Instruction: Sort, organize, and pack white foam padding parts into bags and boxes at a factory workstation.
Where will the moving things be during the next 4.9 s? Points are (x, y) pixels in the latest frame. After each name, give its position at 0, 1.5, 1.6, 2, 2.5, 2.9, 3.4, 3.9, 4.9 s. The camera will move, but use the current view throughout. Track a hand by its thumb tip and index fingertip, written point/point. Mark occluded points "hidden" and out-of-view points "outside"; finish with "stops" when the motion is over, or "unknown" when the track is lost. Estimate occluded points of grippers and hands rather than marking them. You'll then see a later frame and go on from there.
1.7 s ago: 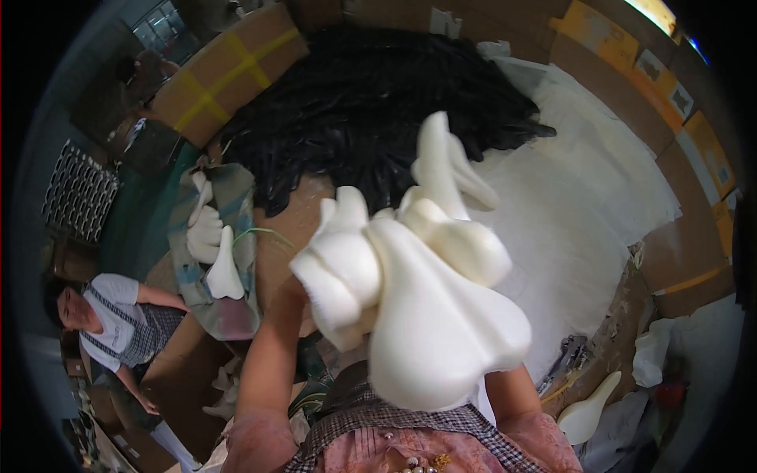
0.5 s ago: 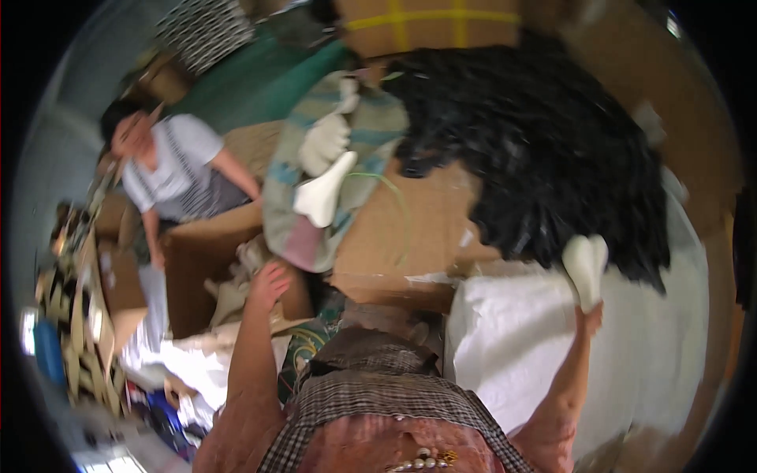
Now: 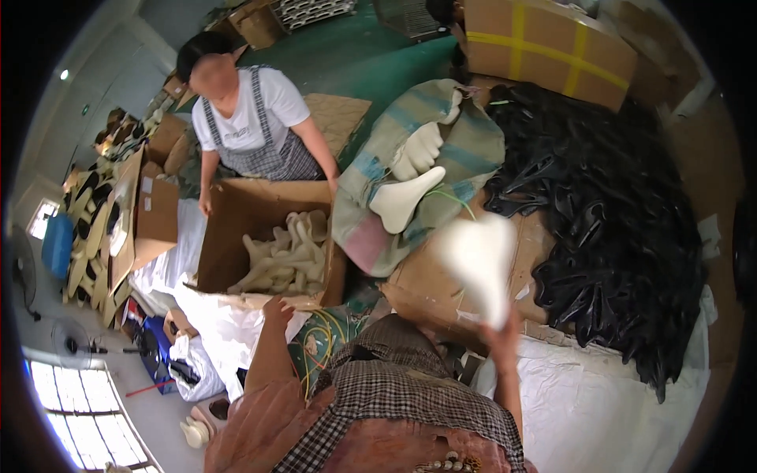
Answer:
white foam saddle pad: (402, 199) (632, 432) (637, 419) stops
stack of white foam saddle pads: (418, 150) (418, 150) (418, 150) (415, 169) (414, 189) (416, 174) (428, 191) (436, 190) (585, 395)
green striped woven sack: (408, 177) (408, 177) (408, 177) (408, 177) (425, 154) (429, 161) (425, 151) stops
left hand: (279, 294)/(280, 295) (375, 163)/(381, 164) (394, 175)/(390, 171) (397, 187)/(389, 189) (391, 191)/(380, 186) (385, 180)/(377, 174) (394, 185)/(385, 186) (415, 170)/(416, 180) (649, 321)/(631, 343)
right hand: (483, 327)/(502, 304) (624, 450)/(626, 450) (638, 433)/(641, 435) (483, 160)/(482, 157) (441, 115)/(445, 122) (459, 128)/(450, 126) (447, 141)/(442, 140) (460, 156)/(454, 153) (550, 455)/(564, 414)

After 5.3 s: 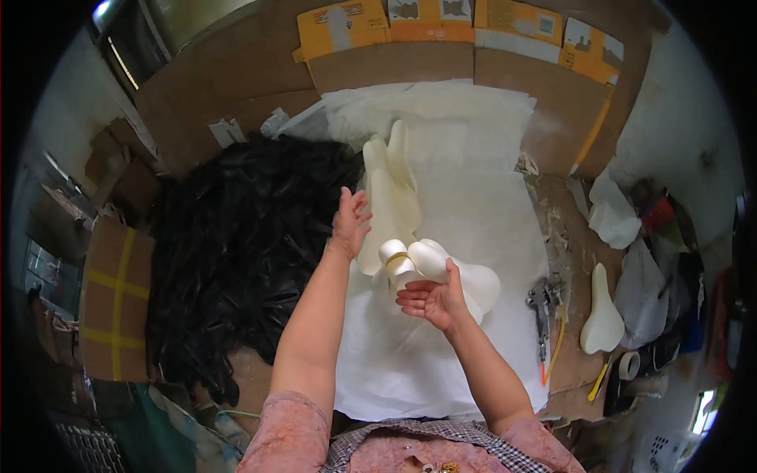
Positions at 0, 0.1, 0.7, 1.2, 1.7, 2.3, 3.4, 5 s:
stack of white foam saddle pads: (396, 225) (398, 221) (390, 222) (384, 227) (402, 270) stops
green striped woven sack: (207, 438) (207, 438) (207, 438) (207, 438) (207, 438) (207, 438) outside outside
white foam saddle pad: hidden hidden (487, 257) (531, 257) (473, 187) stops
left hand: (342, 188)/(359, 194) (348, 191)/(363, 193) (377, 263)/(367, 249) (362, 241)/(348, 226) (425, 284)/(418, 274) (287, 363)/(285, 360) outside outside/(252, 471)
right hand: (450, 261)/(407, 283) (463, 253)/(419, 279) (474, 246)/(484, 216) (532, 218)/(524, 199) (437, 226)/(444, 196) (517, 142)/(521, 134) outside (288, 378)/(262, 368)

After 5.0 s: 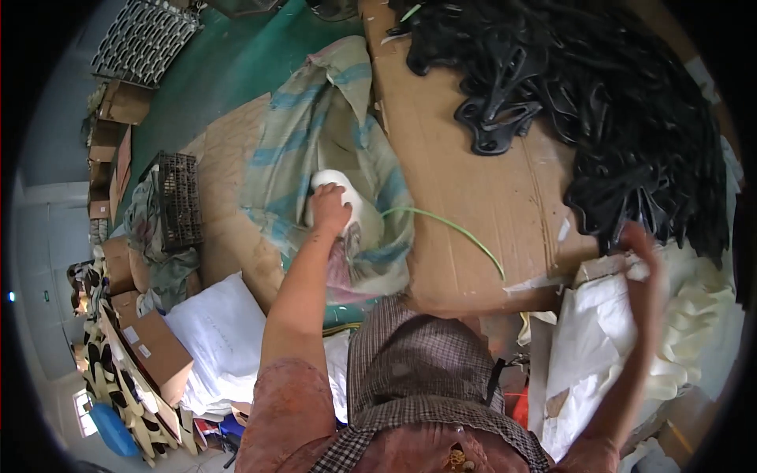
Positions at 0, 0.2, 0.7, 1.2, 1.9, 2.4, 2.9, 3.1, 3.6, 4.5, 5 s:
green striped woven sack: (331, 177) (344, 168) (325, 183) (344, 157) (344, 157) (344, 157) (344, 157) (344, 157) (344, 157) (344, 157) (326, 167)
nested row of white foam saddle pads: (349, 210) (366, 201) (328, 220) (337, 224) (321, 202) (372, 192) (375, 154) (667, 354) (655, 424) (656, 399) (656, 399)
left hand: (350, 204)/(347, 190) (380, 170)/(380, 168) (319, 237)/(314, 207) (321, 238)/(317, 202) (306, 224)/(301, 190) (342, 190)/(352, 179) (333, 187)/(286, 144) (577, 344)/(605, 281) (651, 431)/(678, 415) (592, 377)/(607, 357) (354, 151)/(349, 153)
right hand: (629, 286)/(635, 247) (363, 240)/(357, 233) (402, 263)/(411, 262) (374, 231)/(377, 230) (363, 223)/(386, 201) (384, 222)/(417, 194) (374, 219)/(445, 109) unknown

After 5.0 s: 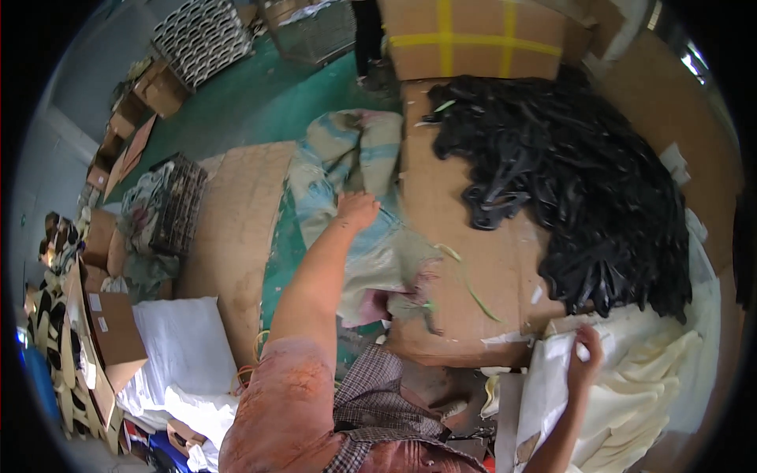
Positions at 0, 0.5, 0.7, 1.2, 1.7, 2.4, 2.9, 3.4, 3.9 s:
green striped woven sack: (355, 213) (346, 229) (368, 227) (343, 234) (370, 271) (377, 254) (331, 244) (373, 224) (369, 247)
white foam saddle pad: hidden hidden hidden hidden hidden hidden hidden (374, 257) (581, 379)
large bundle of white foam saddle pads: (373, 187) (373, 187) (373, 187) (373, 187) (373, 187) (359, 259) (341, 265) (346, 253) (349, 244)
left hand: (382, 206)/(375, 207) (290, 262)/(282, 250) (346, 278)/(333, 260) (329, 335)/(330, 326) (364, 379)/(378, 362) (370, 284)/(367, 283) (279, 242)/(246, 243) (321, 269)/(302, 259) (332, 289)/(330, 283)
right hand: (579, 342)/(587, 327) (414, 213)/(411, 197) (422, 227)/(426, 211) (429, 226)/(431, 226) (542, 304)/(540, 306) (372, 260)/(372, 257) (348, 237)/(340, 238) (359, 233)/(364, 233) (604, 401)/(600, 387)

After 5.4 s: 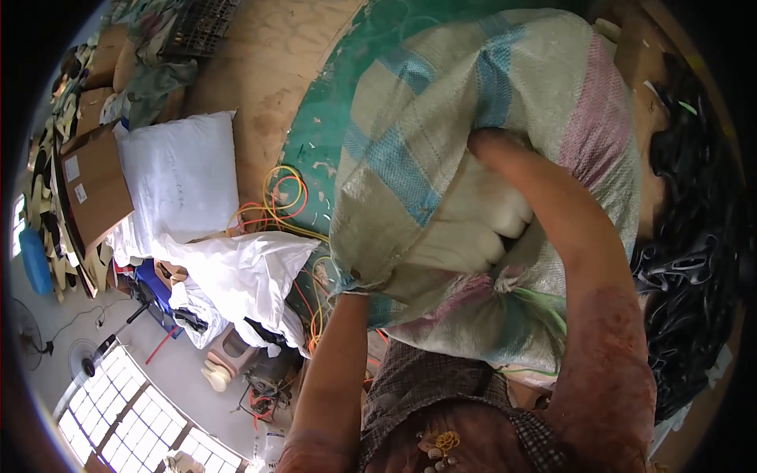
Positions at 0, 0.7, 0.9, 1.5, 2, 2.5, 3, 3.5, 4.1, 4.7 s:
large bundle of white foam saddle pads: (461, 225) (441, 230) (445, 227) (440, 228) (454, 231) (449, 247) (418, 234) (429, 235) (433, 240) (453, 220)
left hand: (397, 248)/(392, 234) (376, 244)/(369, 229) (388, 249)/(381, 235) (373, 242)/(365, 228) (385, 258)/(378, 242) (393, 265)/(383, 251) (364, 251)/(351, 214) (361, 252)/(354, 229) (228, 230)/(209, 209) (318, 261)/(303, 239)
right hand: (465, 155)/(466, 146) (441, 181)/(441, 169) (442, 190)/(440, 176) (438, 201)/(432, 188) (440, 207)/(417, 177) (441, 231)/(422, 201) (463, 228)/(453, 203) (475, 230)/(464, 206) (476, 231)/(460, 204) (463, 183)/(451, 153)

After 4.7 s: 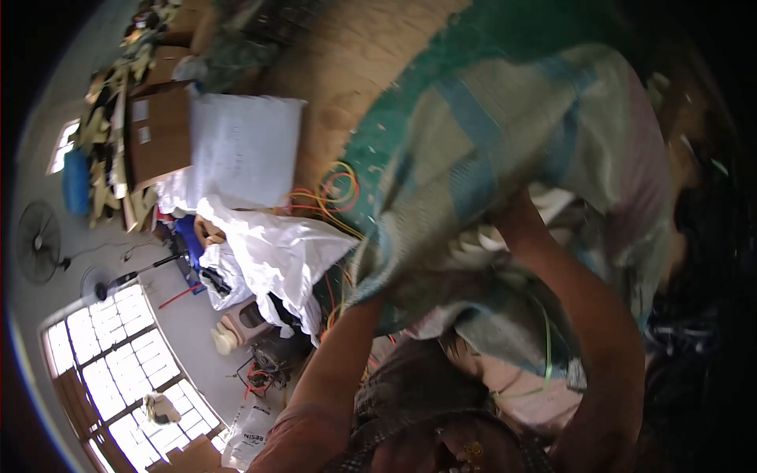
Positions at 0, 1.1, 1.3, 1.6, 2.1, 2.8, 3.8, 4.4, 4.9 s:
green striped woven sack: (520, 207) (520, 207) (520, 207) (485, 224) (490, 243) stops
large bundle of white foam saddle pads: (475, 242) (456, 266) (452, 271) (446, 254) (456, 241) hidden (482, 296) hidden hidden
left hand: (348, 255)/(340, 233) (385, 316)/(376, 292) (386, 314)/(377, 287) (368, 315)/(349, 286) (360, 267)/(343, 261) (403, 269)/(400, 260) (307, 331)/(287, 288) unknown
right hand: (489, 209)/(483, 181) (481, 221)/(478, 194) (497, 250)/(489, 232) (506, 264)/(505, 248) (490, 244)/(486, 200) (487, 239)/(487, 205) (562, 319)/(587, 289) unknown

